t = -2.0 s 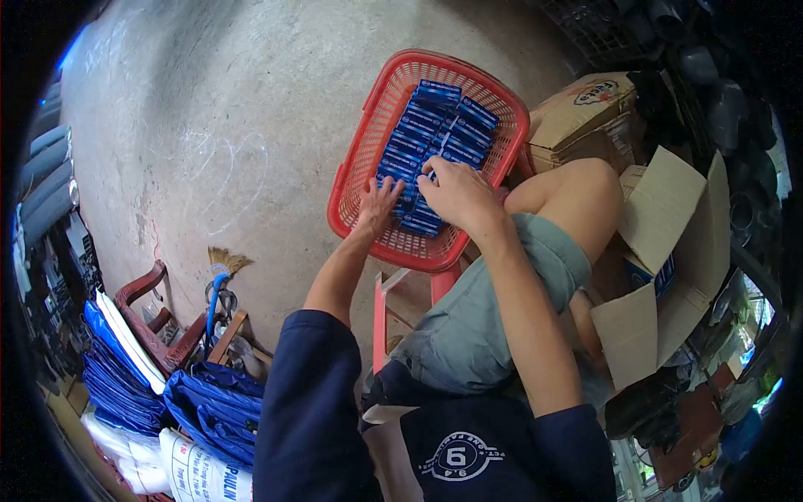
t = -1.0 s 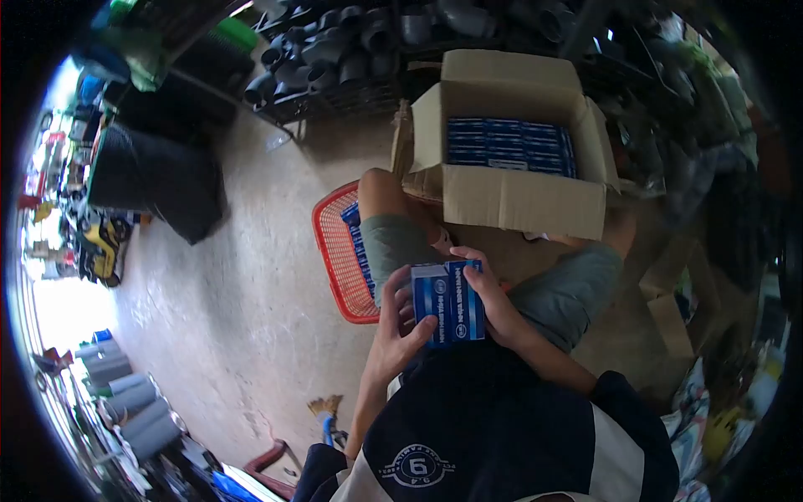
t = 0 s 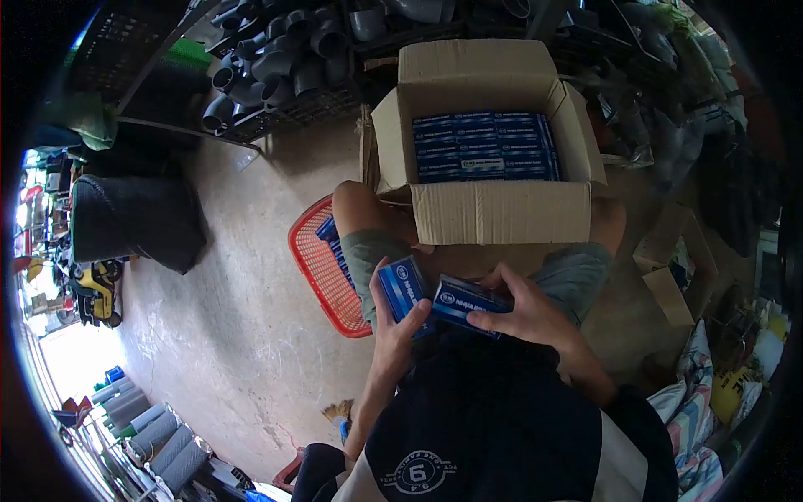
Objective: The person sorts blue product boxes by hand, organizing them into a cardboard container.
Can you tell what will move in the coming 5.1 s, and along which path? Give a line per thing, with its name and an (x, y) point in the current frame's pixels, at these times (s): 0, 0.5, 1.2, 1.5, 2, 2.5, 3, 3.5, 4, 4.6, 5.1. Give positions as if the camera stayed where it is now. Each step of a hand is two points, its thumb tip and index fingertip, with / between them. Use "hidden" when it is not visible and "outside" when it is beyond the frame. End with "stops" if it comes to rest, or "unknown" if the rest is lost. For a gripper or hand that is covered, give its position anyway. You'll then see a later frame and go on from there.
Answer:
small blue product box: (470, 305) (451, 159) (479, 152) hidden hidden hidden hidden hidden hidden hidden hidden
small blue product box: (405, 291) (381, 298) (400, 162) (459, 137) (464, 130) (449, 142) (448, 145) (440, 160) hidden hidden hidden
left hand: (426, 300)/(383, 264) (375, 299)/(369, 276) (401, 150)/(391, 135) (475, 126)/(455, 124) (461, 120)/(444, 118) (465, 160)/(471, 137) (465, 145)/(458, 137) (464, 155)/(455, 157) (406, 158)/(414, 140) (361, 281)/(347, 274) (332, 240)/(322, 229)
right hand: (474, 317)/(486, 286) (453, 159)/(460, 142) (468, 148)/(471, 147) (543, 181)/(530, 174) (569, 264)/(555, 281) (562, 263)/(549, 278) (561, 260)/(542, 271) (555, 257)/(536, 267) (549, 260)/(531, 270) (305, 269)/(311, 262) (325, 263)/(329, 257)

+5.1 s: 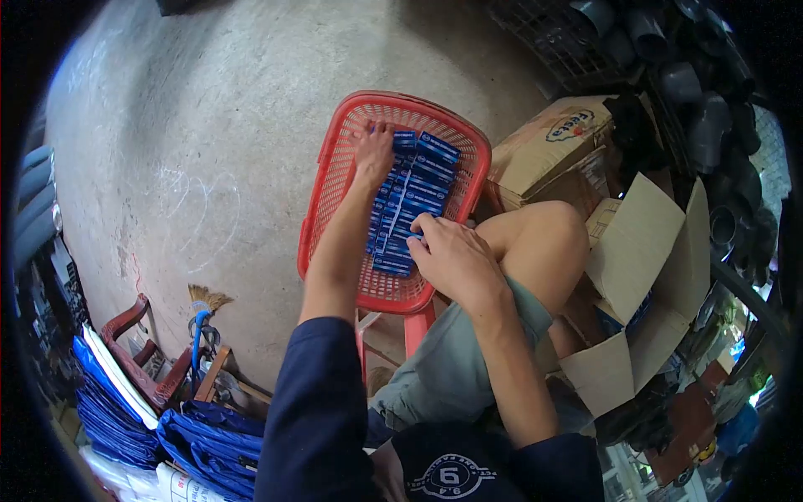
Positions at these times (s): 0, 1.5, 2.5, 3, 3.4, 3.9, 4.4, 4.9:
small blue product box: hidden (412, 153) (629, 269) hidden hidden hidden hidden hidden
small blue product box: hidden (407, 138) (633, 424) (637, 250) (641, 246) (643, 247) hidden hidden
left hand: (387, 148)/(390, 124) (402, 140)/(401, 144) (627, 287)/(635, 258) (648, 324)/(663, 315) (598, 328)/(607, 319) (594, 347)/(602, 333) (383, 237)/(381, 220) (419, 197)/(439, 168)
right hand: (417, 240)/(425, 229) (430, 271)/(428, 259) (625, 440)/(635, 418) (635, 265)/(638, 239) (660, 256)/(645, 242) (663, 261)/(653, 243) (680, 332)/(693, 311) (474, 168)/(476, 159)

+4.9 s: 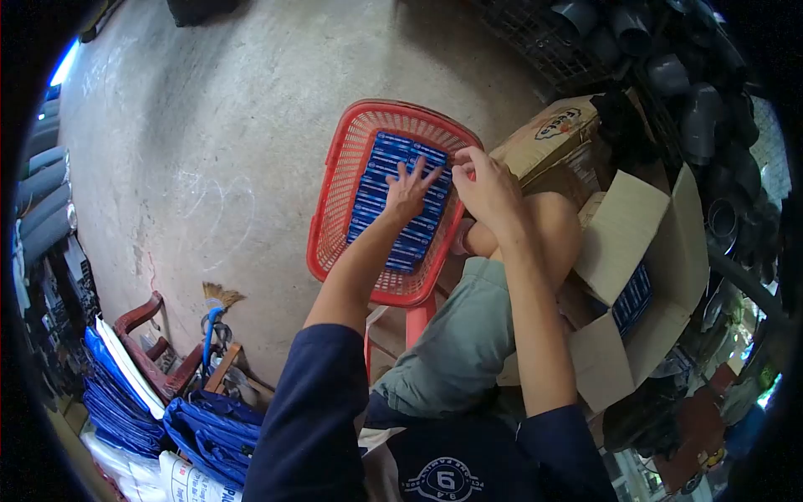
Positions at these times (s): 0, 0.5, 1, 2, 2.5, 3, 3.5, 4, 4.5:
small blue product box: hidden hidden (405, 176) (659, 322) (650, 232) stops
small blue product box: hidden hidden (383, 186) (476, 357) (476, 356) (482, 363) (640, 416) (610, 320) (607, 320)
left hand: (420, 196)/(437, 169) (437, 192)/(447, 174) (404, 193)/(367, 167) (478, 375)/(465, 329) (479, 377)/(456, 324) (487, 386)/(466, 323) (617, 426)/(657, 408) (574, 359)/(615, 343) (580, 361)/(614, 349)
right hand: (458, 162)/(461, 155) (441, 160)/(447, 155) (421, 214)/(438, 155) (669, 340)/(673, 317) (663, 237)/(666, 228) (648, 251)/(644, 240) (627, 431)/(656, 402) (608, 337)/(621, 309) (613, 329)/(609, 307)

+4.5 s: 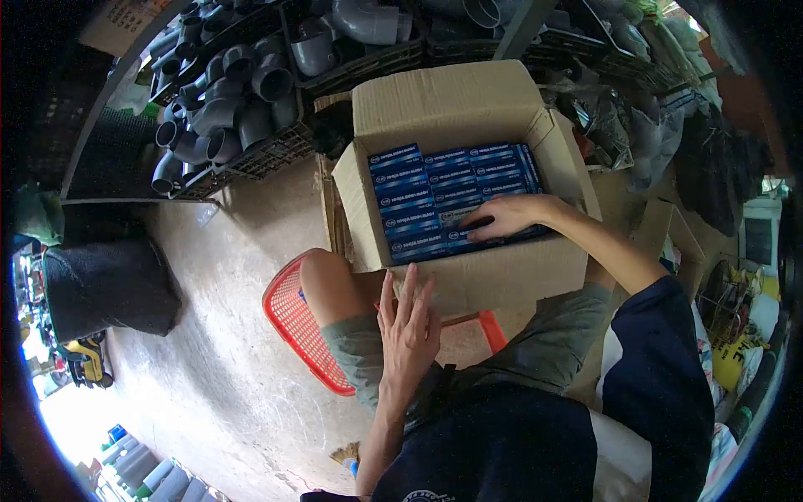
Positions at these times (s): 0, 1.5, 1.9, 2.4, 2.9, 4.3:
small blue product box: hidden hidden hidden hidden (279, 408) (504, 173)
small blue product box: hidden hidden hidden hidden (305, 415) (593, 184)
left hand: (426, 314)/(431, 279) (380, 337)/(372, 312) (378, 340)/(372, 316) (383, 340)/(373, 318) (318, 430)/(282, 409) (505, 172)/(468, 152)
right hand: (473, 239)/(467, 224) (294, 335)/(296, 328) (295, 336)/(297, 329) (291, 336)/(294, 328) (307, 439)/(279, 384) (606, 198)/(615, 176)

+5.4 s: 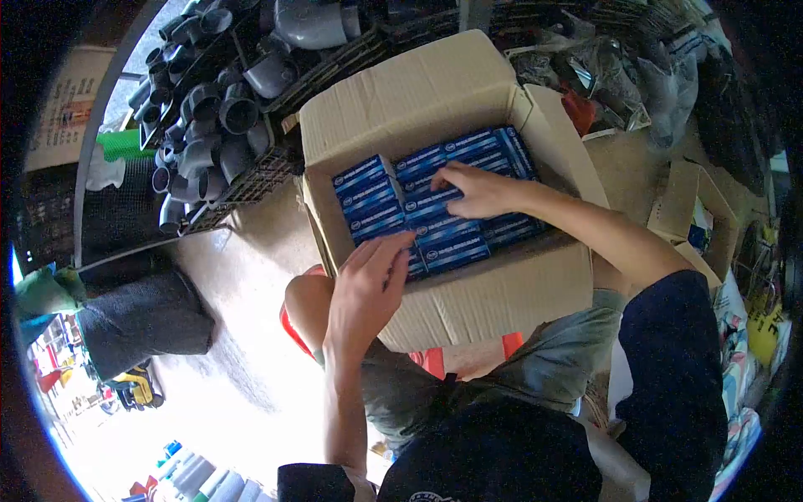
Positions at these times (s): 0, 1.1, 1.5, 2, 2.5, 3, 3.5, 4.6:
small blue product box: hidden hidden (361, 308) (338, 347) (395, 462) (506, 458) (414, 172) (415, 182)
small blue product box: hidden hidden (372, 314) (347, 346) (398, 462) (431, 455) (341, 332) (449, 247)
small blue product box: hidden hidden (379, 323) (353, 348) (369, 472) (395, 468) (313, 362) (345, 398)
left hand: (402, 256)/(407, 240) (374, 341)/(351, 323) (389, 323)/(369, 298) (352, 351)/(341, 346) (343, 457)/(365, 416) (358, 459)/(408, 425) (273, 356)/(310, 302) (315, 385)/(344, 326)
right hand: (444, 210)/(433, 187) (324, 395)/(314, 394) (334, 393)/(324, 391) (335, 393)/(327, 390) (357, 485)/(338, 427) (525, 485)/(512, 415) (432, 169)/(411, 155) (469, 239)/(453, 186)

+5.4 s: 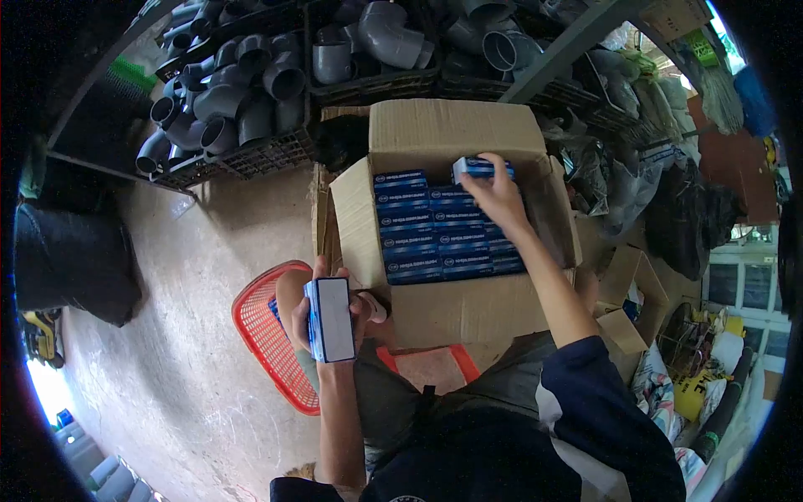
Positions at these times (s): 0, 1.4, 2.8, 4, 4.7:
small blue product box: (483, 172) (451, 180) (451, 180) (451, 180) hidden
small blue product box: (330, 319) (411, 317) (516, 319) (513, 261) hidden
left hand: (295, 303)/(319, 256) (412, 308)/(369, 247) (516, 314)/(501, 282) (302, 412)/(323, 368) (345, 373)/(334, 356)
right hand: (463, 176)/(481, 159) (478, 238)/(464, 217) (524, 317)/(530, 269) (521, 257)/(511, 249) (371, 417)/(355, 412)

